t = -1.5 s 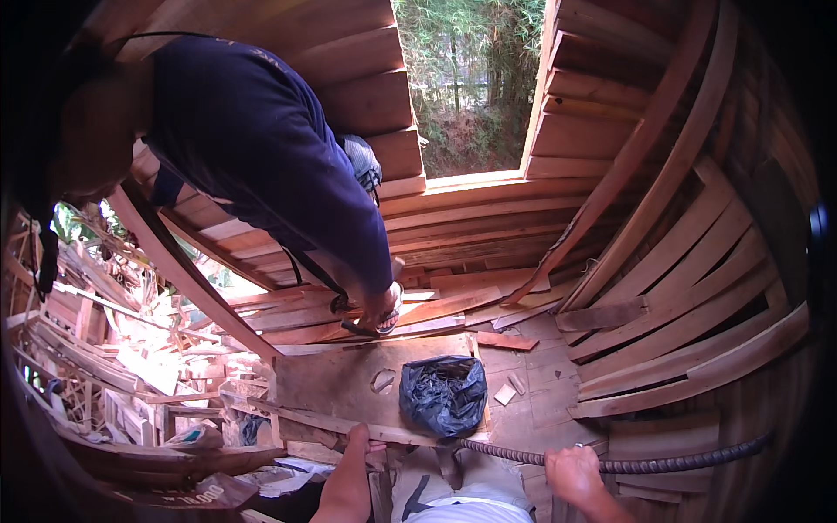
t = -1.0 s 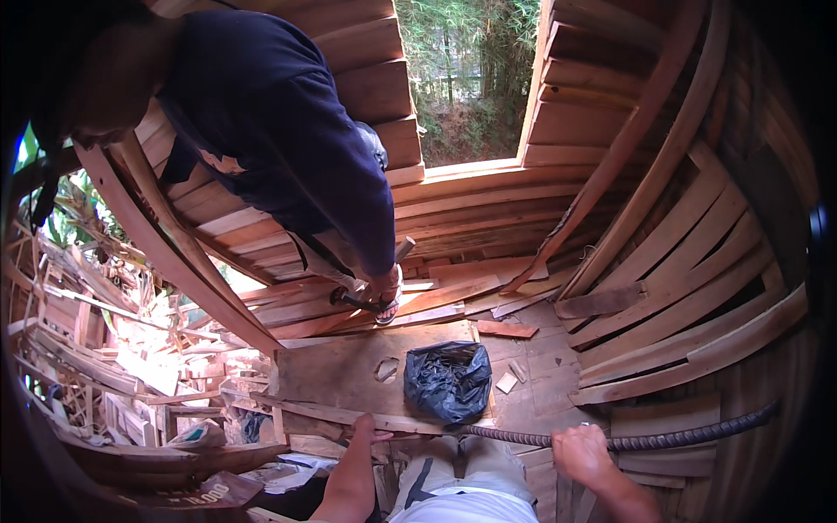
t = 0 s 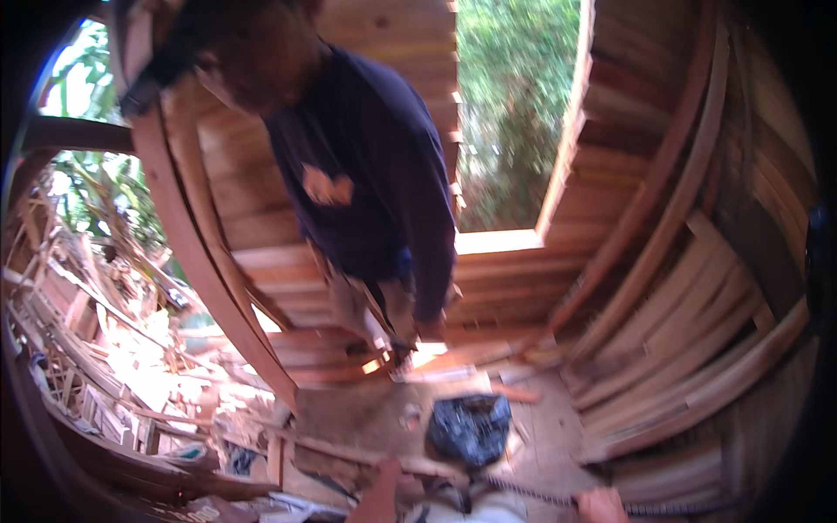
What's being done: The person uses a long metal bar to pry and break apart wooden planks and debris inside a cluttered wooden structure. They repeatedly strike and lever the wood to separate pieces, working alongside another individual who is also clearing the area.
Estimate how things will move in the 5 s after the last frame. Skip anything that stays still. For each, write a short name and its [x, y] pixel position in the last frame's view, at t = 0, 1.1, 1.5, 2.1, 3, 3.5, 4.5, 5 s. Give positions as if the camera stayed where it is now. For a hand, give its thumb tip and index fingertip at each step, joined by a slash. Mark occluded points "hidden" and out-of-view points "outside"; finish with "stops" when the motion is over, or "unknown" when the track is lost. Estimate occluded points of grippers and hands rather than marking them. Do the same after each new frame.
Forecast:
ribbed metal pry bar: [602, 506] [578, 492] [585, 479] [609, 471] [594, 458] [595, 449] [572, 464] [574, 452]
left hand: [394, 456]/[389, 451] [390, 455]/[391, 463] [394, 450]/[372, 467] [389, 452]/[373, 466] [392, 452]/[370, 466] [403, 446]/[384, 461] [388, 439]/[385, 456] [383, 445]/[374, 458]
right hand: [574, 505]/[579, 498] [585, 500]/[589, 495] [588, 490]/[594, 480] [583, 474]/[590, 472] [589, 470]/[589, 458] [568, 461]/[574, 452] [594, 473]/[591, 455] [598, 453]/[595, 441]

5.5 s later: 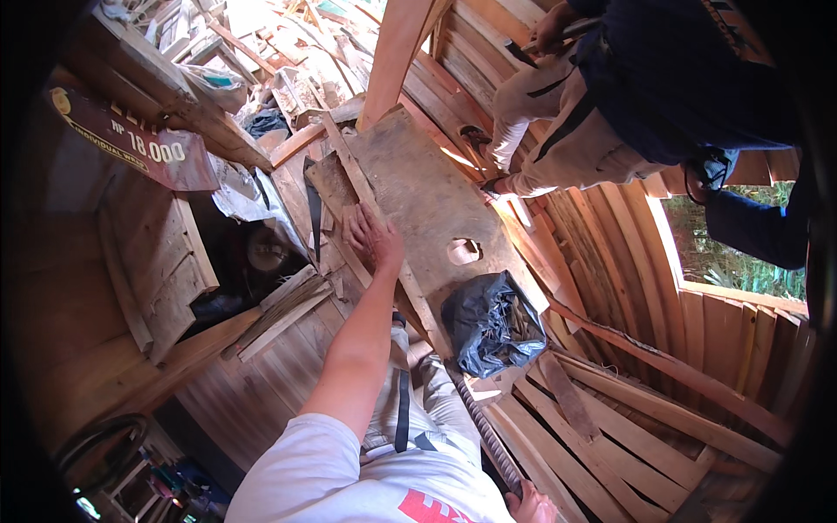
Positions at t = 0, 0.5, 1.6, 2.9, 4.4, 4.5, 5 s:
ribbed metal pry bar: [501, 458] [506, 466] [513, 469] [502, 472] [499, 456] [495, 441] [503, 449]
long narrow wooden plank: [375, 216] [380, 226] [381, 234] [371, 229] [383, 246] [379, 247] [377, 233]
right hand: [508, 498]/[522, 484] [514, 499]/[528, 483] [522, 496]/[535, 480] [504, 490]/[510, 483] [510, 483]/[515, 480] [510, 481]/[515, 478] [519, 478]/[526, 468]

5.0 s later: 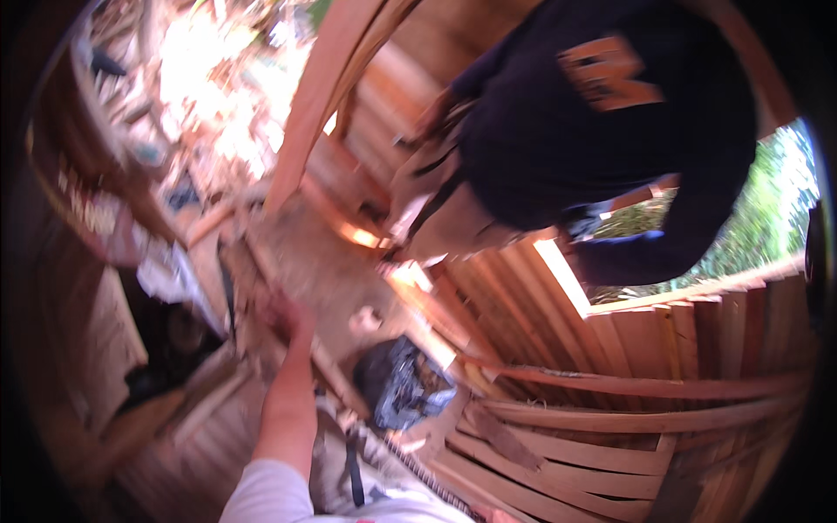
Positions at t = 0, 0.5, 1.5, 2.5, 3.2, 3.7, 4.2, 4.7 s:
ribbed metal pry bar: [445, 494] [455, 499] [458, 500] [440, 494] [446, 501] [441, 506] [438, 506] [437, 518]
small wooden block: hidden [268, 296] [268, 296] [268, 296] [268, 296] [268, 296] [268, 295] [253, 290]
left hand: [297, 299]/[276, 279] [302, 299]/[283, 275] [309, 304]/[286, 279] [279, 309]/[260, 290] [243, 428]/[249, 429] [287, 334]/[290, 324] [275, 310]/[260, 289] [259, 299]/[253, 294]
right hand: [469, 516]/[474, 507] outside/[487, 515] outside/[492, 522] outside/[475, 515] outside/[468, 521] outside outside outside

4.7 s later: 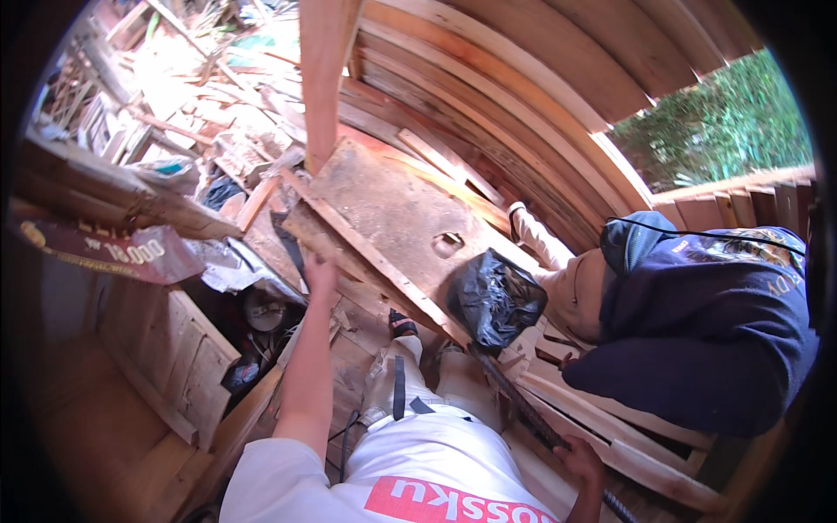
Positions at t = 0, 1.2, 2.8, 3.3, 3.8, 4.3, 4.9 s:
ribbed metal pry bar: [543, 431] [526, 438] [561, 400] [544, 401] [543, 397] [539, 400] [534, 406]
long narrow wooden plank: [374, 256] [375, 255] [361, 245] [350, 243] stops
small wooden block: [323, 251] [402, 234] stops
left hand: [332, 257]/[324, 254] [391, 260]/[375, 264] [377, 243]/[370, 255] [360, 242]/[333, 239] stops
right hand: [557, 450]/[560, 448] [535, 466]/[547, 458] [570, 415]/[579, 405] [562, 422]/[570, 410] [569, 422]/[576, 412] [563, 426]/[570, 414] [558, 437]/[563, 419]

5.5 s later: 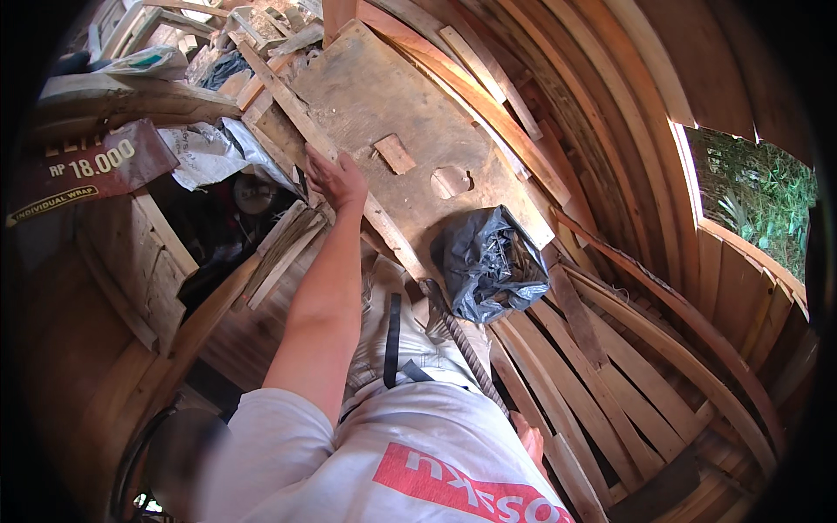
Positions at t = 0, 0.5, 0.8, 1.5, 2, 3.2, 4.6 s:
ribbed metal pry bar: [487, 386] [489, 389] [489, 387] [489, 370] [493, 358] [529, 358] [509, 372]
left hand: [343, 151]/[307, 146] [341, 150]/[304, 146] [341, 150]/[304, 145] [341, 147]/[302, 143] [361, 224]/[362, 208] [503, 314]/[510, 313] [358, 173]/[312, 165]
right hand: [502, 431]/[512, 412] [501, 419]/[512, 411] [499, 414]/[511, 413] [494, 390]/[507, 397] [499, 376]/[510, 380] [535, 386]/[542, 391] [518, 403]/[534, 404]

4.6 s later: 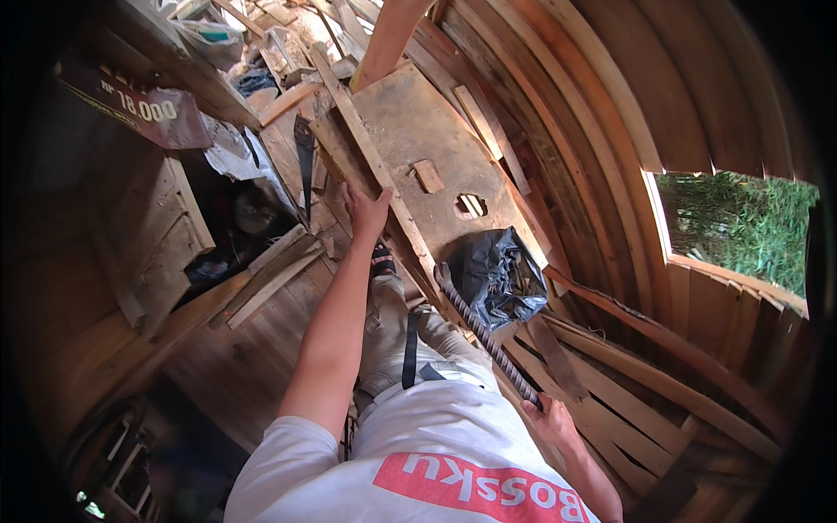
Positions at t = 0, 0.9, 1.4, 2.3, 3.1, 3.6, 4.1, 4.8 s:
ribbed metal pry bar: [514, 377] [511, 360] [501, 362] [483, 372] [473, 379] [475, 380] [470, 377] [470, 364]
long narrow wooden plank: [381, 174] [372, 155] [371, 148] [365, 140] [371, 152] [372, 151] [373, 154] [380, 154]
left hand: [390, 189]/[347, 175] [401, 191]/[357, 175] [383, 162]/[342, 148] [369, 149]/[338, 133] [364, 154]/[332, 135] stops
right hand: [526, 403]/[538, 408] [526, 393]/[541, 398] [516, 401]/[530, 399] [499, 410]/[515, 414] [485, 414]/[500, 420] [484, 403]/[499, 418] [477, 400]/[492, 413] [476, 380]/[488, 391]

